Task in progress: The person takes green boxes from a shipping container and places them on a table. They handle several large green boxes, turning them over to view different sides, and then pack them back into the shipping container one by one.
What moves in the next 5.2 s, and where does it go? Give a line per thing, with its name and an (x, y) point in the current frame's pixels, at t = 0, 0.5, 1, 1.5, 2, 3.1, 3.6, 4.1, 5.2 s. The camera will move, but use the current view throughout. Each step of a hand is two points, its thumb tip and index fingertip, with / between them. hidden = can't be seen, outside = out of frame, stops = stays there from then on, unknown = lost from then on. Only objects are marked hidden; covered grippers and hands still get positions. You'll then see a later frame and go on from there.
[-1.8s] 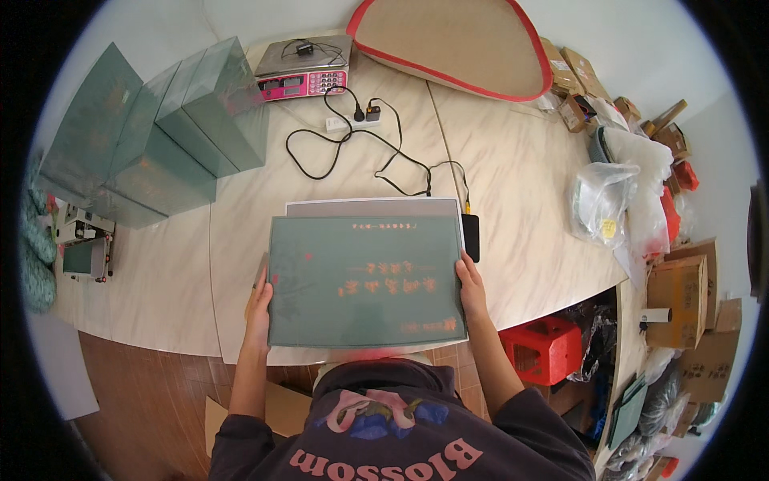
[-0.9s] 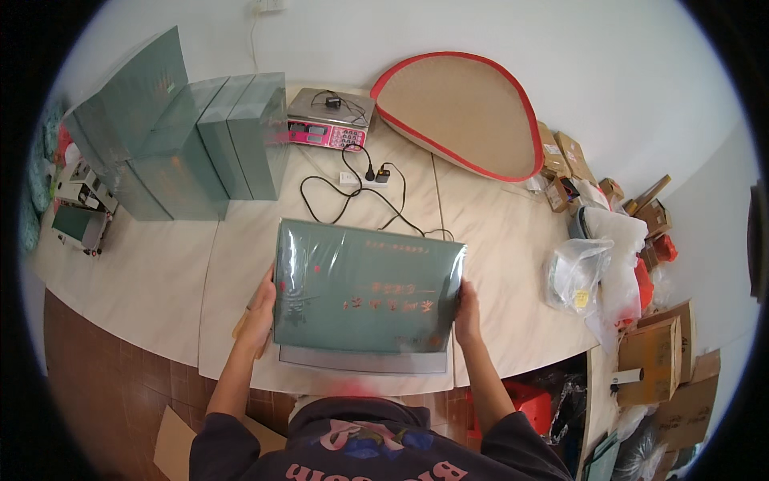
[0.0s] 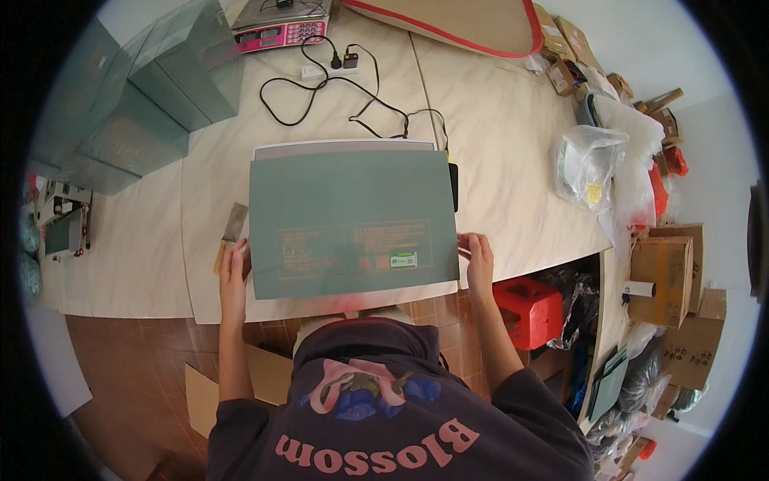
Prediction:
green shrink-wrapped gift box: (353, 224) (415, 216) (322, 220) (336, 181) (325, 206) (328, 186) (314, 236) (243, 250) (318, 282)
left hand: (237, 249)/(248, 239) (310, 212)/(305, 206) (214, 235)/(220, 235) (254, 191)/(244, 179) (250, 229)/(231, 209) (246, 202)/(244, 199) (233, 257)/(228, 249) (173, 272)/(168, 235) (326, 391)/(362, 403)
right hand: (473, 236)/(462, 237) (511, 212)/(488, 217) (414, 198)/(410, 194) (434, 171)/(429, 171) (442, 203)/(449, 187) (428, 183)/(440, 161) (403, 230)/(420, 206) (375, 201)/(387, 173) (450, 261)/(423, 260)

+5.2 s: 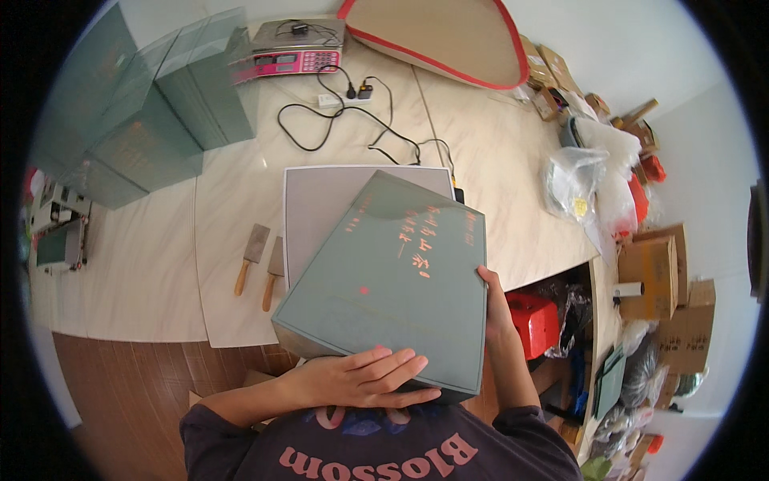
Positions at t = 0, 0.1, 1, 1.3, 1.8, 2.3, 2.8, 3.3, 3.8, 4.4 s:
green shrink-wrapped gift box: (390, 283) (387, 280) (257, 434) outside outside (298, 463) (294, 447) (286, 455) (286, 455) hidden
left hand: (393, 388)/(436, 389) (398, 387)/(439, 384) (363, 428)/(382, 430) (319, 461)/(296, 477) (354, 450)/(353, 455) (356, 435)/(355, 434) (356, 441)/(356, 434) (354, 422)/(356, 418) outside unknown
right hand: (482, 264)/(453, 268) (481, 258)/(451, 262) (286, 321)/(273, 306) (237, 471)/(180, 434) (286, 471)/outside (286, 445)/(303, 462) (289, 433)/(303, 443) (286, 422)/(286, 426) (285, 361)/(285, 354) (190, 215)/(184, 204)

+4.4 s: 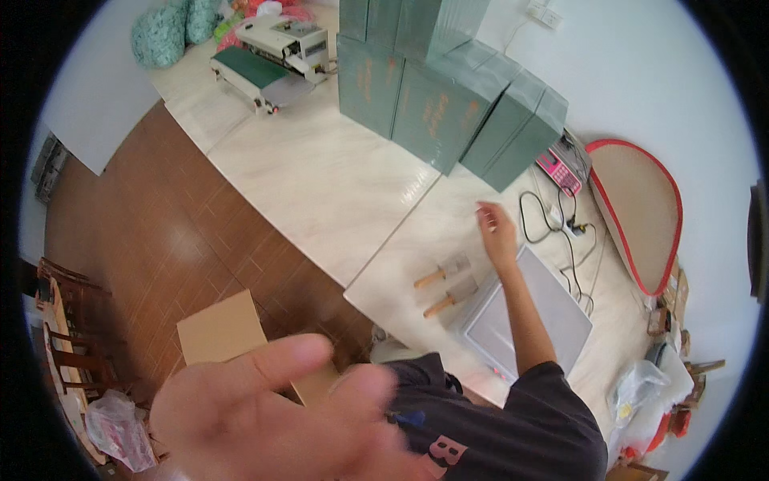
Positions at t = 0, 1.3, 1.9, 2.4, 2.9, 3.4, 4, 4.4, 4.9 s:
green shrink-wrapped gift box: (526, 144) (541, 149) (563, 290) (553, 359) (576, 326) (573, 323) stops
left hand: (379, 474)/(376, 467) (361, 325)/(364, 303) (406, 286)/(441, 278) (440, 320)/(462, 278) (556, 295)/(553, 249) (564, 292)/(550, 252) (558, 288)/(542, 251) (540, 278)/(533, 249) (547, 287)/(534, 257)
right hand: (474, 214)/(474, 202) (561, 134)/(589, 131) (655, 405)/(699, 287) (630, 434)/(642, 391) (622, 383)/(629, 358) (621, 381)/(626, 356) (620, 381)/(625, 356) (622, 382)/(625, 356) (626, 378)/(630, 357)

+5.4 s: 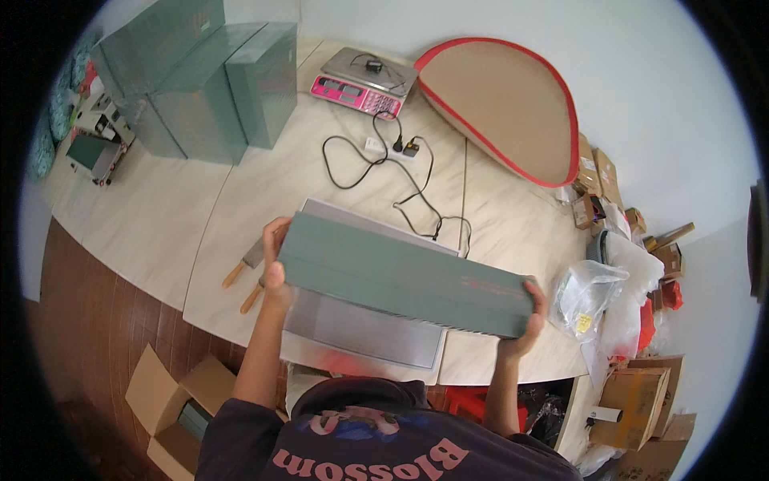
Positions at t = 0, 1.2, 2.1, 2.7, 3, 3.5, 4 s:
green shrink-wrapped gift box: (404, 274) (401, 268) (260, 246) (305, 229) (354, 216) (408, 229) (421, 239)
left hand: (276, 264)/(290, 218) (249, 213)/(267, 191) (206, 257)/(216, 250) (168, 220)/(188, 192) (230, 194)/(253, 149) (310, 205)/(317, 153) (309, 197)/(321, 150)
right hand: (538, 318)/(526, 285) (496, 320)/(482, 292) (367, 285)/(361, 248) (391, 315)/(414, 260) (403, 315)/(437, 258) (416, 315)/(425, 283) (537, 279)/(519, 232)

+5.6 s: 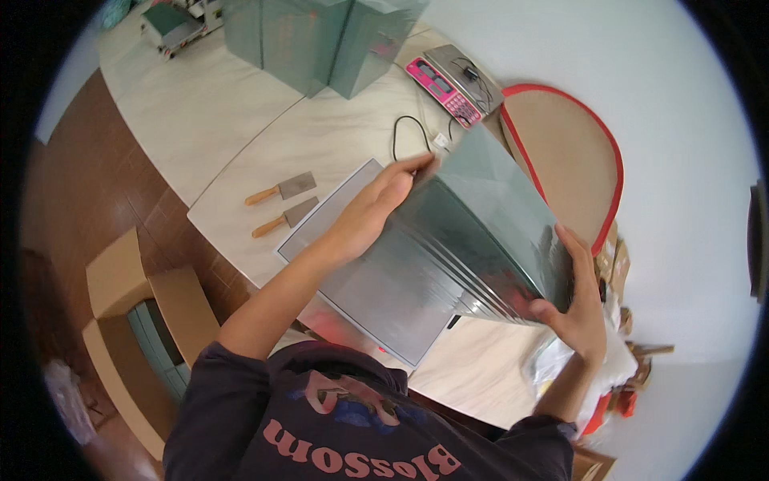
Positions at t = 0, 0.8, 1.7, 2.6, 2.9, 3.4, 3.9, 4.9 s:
green shrink-wrapped gift box: (483, 228) (436, 229) (472, 339) (453, 283) (432, 210) (312, 251) (329, 270) (485, 281)
left hand: (395, 176)/(414, 159) (282, 249)/(295, 246) (459, 327)/(473, 297) (362, 217)/(386, 216) (223, 210)/(265, 206) (208, 282)/(232, 275) (218, 304)/(242, 302) (429, 258)/(454, 190)
right hand: (529, 298)/(557, 232) (520, 259)/(578, 163) (507, 380)/(491, 360) (564, 332)/(549, 313) (521, 258)/(530, 164) (206, 333)/(179, 229) (270, 302)/(224, 205) (578, 346)/(568, 313)

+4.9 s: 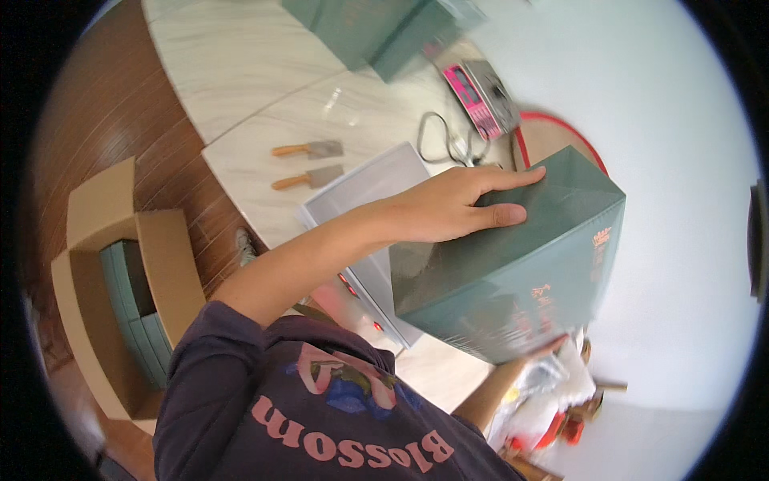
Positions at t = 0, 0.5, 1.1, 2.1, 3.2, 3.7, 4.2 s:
green shrink-wrapped gift box: (511, 265) (496, 311) (484, 307) (475, 412) (478, 297) (440, 262) (477, 262)
left hand: (525, 217)/(532, 177) (544, 288)/(559, 245) (539, 281)/(549, 249) (406, 334)/(398, 339) (345, 305)/(335, 333) (329, 296)/(368, 206) (381, 349)/(417, 320)
right hand: (564, 343)/(558, 313) (507, 372)/(503, 347) (478, 368)/(471, 345) outside/(544, 475) (499, 364)/(554, 317) (477, 323)/(453, 252) (520, 297)/(564, 226)

